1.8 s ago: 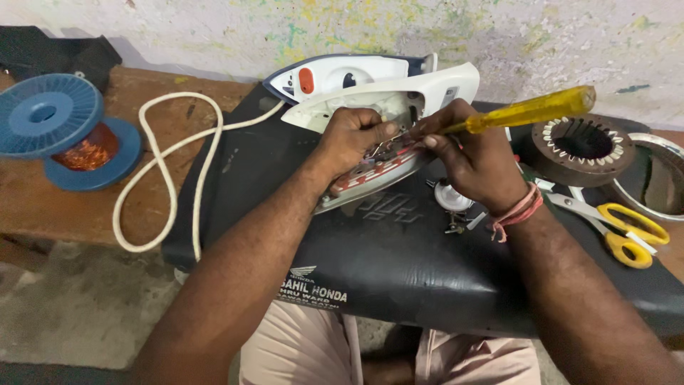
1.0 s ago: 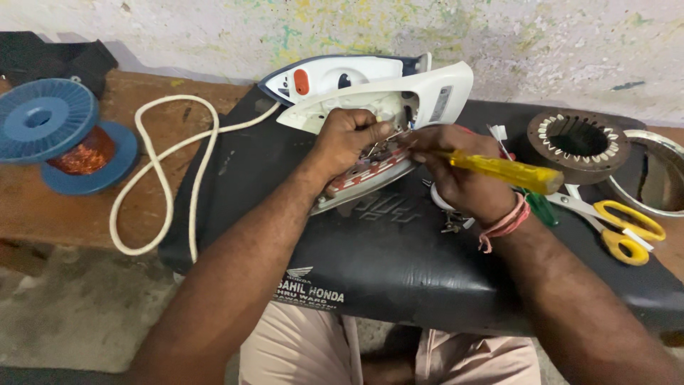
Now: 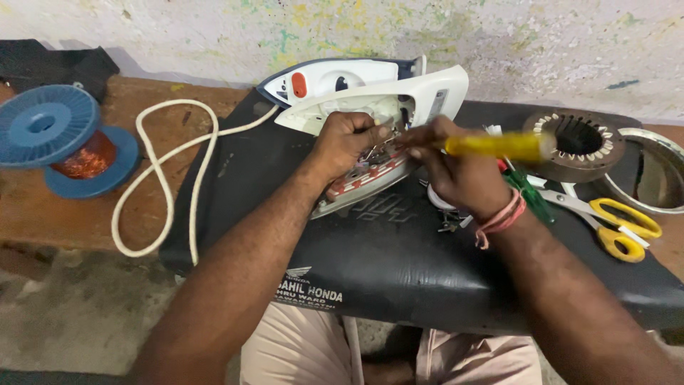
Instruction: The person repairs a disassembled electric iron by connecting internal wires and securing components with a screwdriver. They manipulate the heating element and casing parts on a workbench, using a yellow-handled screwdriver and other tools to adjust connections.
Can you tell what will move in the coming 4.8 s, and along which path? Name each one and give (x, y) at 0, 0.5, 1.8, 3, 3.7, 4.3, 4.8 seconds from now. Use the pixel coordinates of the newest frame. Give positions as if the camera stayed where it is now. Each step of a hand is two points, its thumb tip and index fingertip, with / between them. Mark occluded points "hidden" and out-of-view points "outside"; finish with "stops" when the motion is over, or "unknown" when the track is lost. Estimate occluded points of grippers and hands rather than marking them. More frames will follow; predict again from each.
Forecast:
yellow-handled screwdriver: (476, 145) (468, 169) (446, 100) (434, 110) stops
left hand: (387, 132)/(379, 144) (386, 131)/(380, 141) (385, 128)/(377, 141) (385, 127)/(379, 129) (380, 129)/(383, 129) (384, 130)/(378, 133) (377, 127)/(383, 127)
right hand: (412, 148)/(412, 141) (408, 151)/(416, 151) (430, 152)/(431, 139) stops

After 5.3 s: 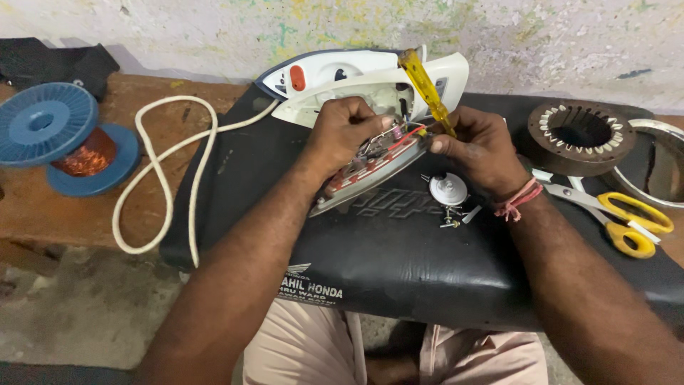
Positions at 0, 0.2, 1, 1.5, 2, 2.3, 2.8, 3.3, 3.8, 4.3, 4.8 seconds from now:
left hand: (388, 123)/(375, 131) (390, 122)/(376, 131) (383, 121)/(376, 123) (381, 123)/(384, 122) (343, 126)/(362, 116) (344, 128)/(366, 113) (362, 127)/(376, 103) (366, 127)/(380, 116) (372, 131)/(378, 97) (372, 132)/(377, 105) (367, 123)/(370, 114)

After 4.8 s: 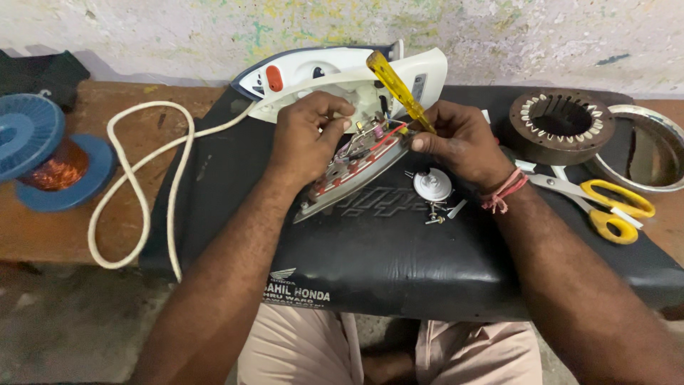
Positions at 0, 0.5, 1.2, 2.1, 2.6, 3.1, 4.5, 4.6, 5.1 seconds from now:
left hand: (346, 120)/(347, 111) (349, 117)/(360, 104) (354, 121)/(359, 110) (360, 116)/(357, 117) (359, 112)/(357, 114) (365, 110)/(357, 114) (364, 115)/(353, 121) (365, 115)/(354, 122) (357, 114)/(361, 113)

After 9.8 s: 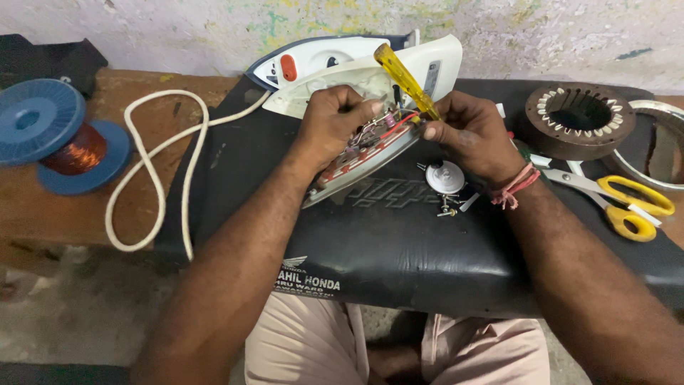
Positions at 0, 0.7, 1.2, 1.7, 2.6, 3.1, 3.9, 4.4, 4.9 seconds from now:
yellow-handled screwdriver: (415, 91) (415, 91) (416, 90) (415, 90) (416, 93) (554, 49) (477, 153) (465, 165) (454, 172)
left hand: (378, 107)/(366, 115) (376, 104)/(370, 105) (374, 106)/(371, 110) (375, 105)/(367, 105) (377, 182)/(383, 122) (376, 179)/(384, 118) (376, 181)/(385, 130) stops
right hand: (425, 131)/(424, 120) (424, 129)/(425, 118) (425, 129)/(425, 119) (425, 129)/(425, 120) (425, 131)/(424, 120) (509, 87)/(512, 70) (410, 141)/(429, 136) (403, 143)/(429, 143) (398, 151)/(418, 147)

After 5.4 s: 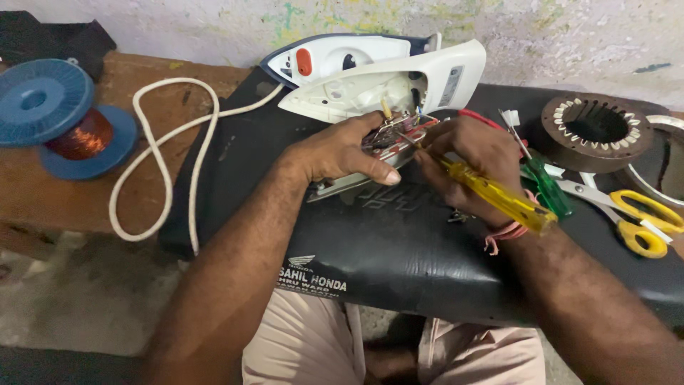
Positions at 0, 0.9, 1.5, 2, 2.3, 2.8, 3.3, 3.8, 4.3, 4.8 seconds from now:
yellow-handled screwdriver: (470, 180) (462, 184) (467, 182) (470, 181) (465, 181) (484, 171) (475, 171) (483, 164) (492, 159) (504, 152)
right hand: (417, 154)/(437, 154) (412, 158)/(426, 153) (413, 152)/(427, 154) (417, 152)/(433, 155) (415, 153)/(429, 154) (425, 148)/(443, 147) (413, 151)/(428, 145) (417, 148)/(438, 145) (418, 146)/(439, 141) (431, 139)/(453, 136)

